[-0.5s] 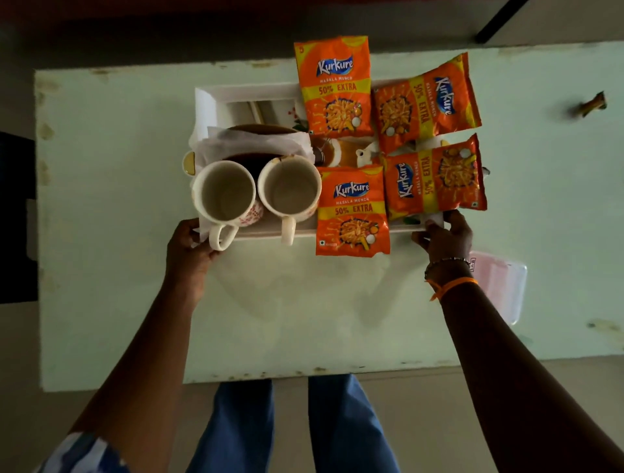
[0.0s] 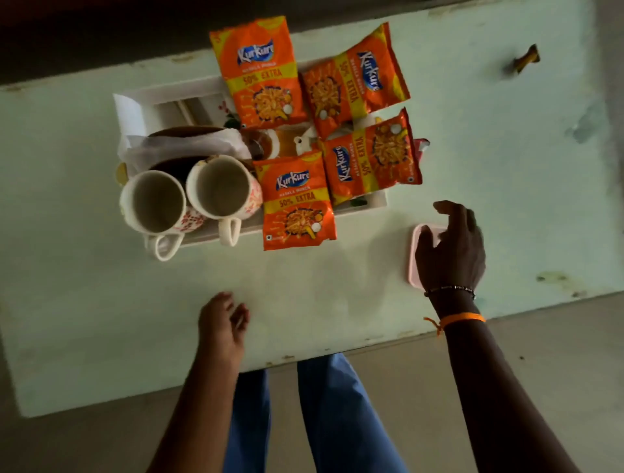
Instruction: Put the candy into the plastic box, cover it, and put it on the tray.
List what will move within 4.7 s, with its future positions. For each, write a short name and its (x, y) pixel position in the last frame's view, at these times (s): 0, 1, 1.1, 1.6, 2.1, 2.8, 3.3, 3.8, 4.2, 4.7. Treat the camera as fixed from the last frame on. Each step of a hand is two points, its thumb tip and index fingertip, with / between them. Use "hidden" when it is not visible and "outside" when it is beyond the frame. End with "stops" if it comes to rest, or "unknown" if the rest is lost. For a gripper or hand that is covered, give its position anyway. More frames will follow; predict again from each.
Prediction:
clear plastic box: (419, 257) (389, 311) (390, 316) (427, 275) (499, 233) (524, 194) (494, 198) (453, 236) (473, 236) (474, 243)
pink plastic lid: (413, 257) (394, 276) (395, 281) (413, 243) (482, 219) stops
brown and gold wrapped candy: (527, 60) (527, 60) (527, 60) (527, 60) (527, 60) (516, 116) (488, 186) (449, 224) (471, 221) (475, 229)
red wrapped candy: (421, 147) (421, 147) (421, 147) (421, 147) (421, 147) (421, 147) (421, 147) (438, 158) (462, 235) (464, 242)
left hand: (233, 294)/(232, 293) (396, 307)/(373, 264) (399, 314)/(369, 268) (428, 274)/(394, 237) (503, 262)/(456, 207) (520, 228)/(489, 172) (501, 226)/(453, 179) (464, 267)/(413, 215) (482, 268)/(429, 212) (474, 267)/(417, 217)
right hand: (428, 227)/(438, 204) (407, 298)/(390, 282) (408, 302)/(394, 290) (444, 256)/(433, 252) (528, 191)/(513, 183) (525, 117)/(511, 113) (509, 139)/(491, 135) (448, 160)/(441, 152) (490, 195)/(482, 185) (473, 245)/(485, 198)

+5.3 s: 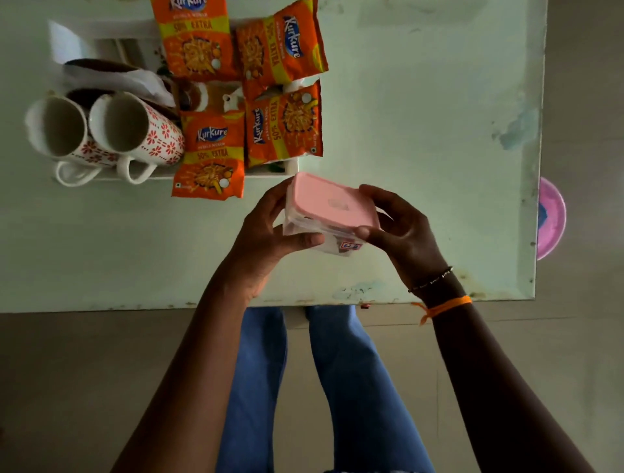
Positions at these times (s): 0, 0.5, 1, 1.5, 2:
clear plastic box: (327, 232) (272, 214) (109, 233) (70, 192) (77, 6)
pink plastic lid: (335, 203) (280, 210) (130, 230) (101, 193) (93, 6)
left hand: (322, 238)/(304, 183) (246, 199)/(266, 185) (42, 194)/(81, 226) outside/(57, 187) (27, 17)/outside
right hand: (356, 230)/(361, 190) (292, 248)/(297, 181) (140, 187)/(138, 220) (107, 145)/(99, 163) (116, 3)/outside

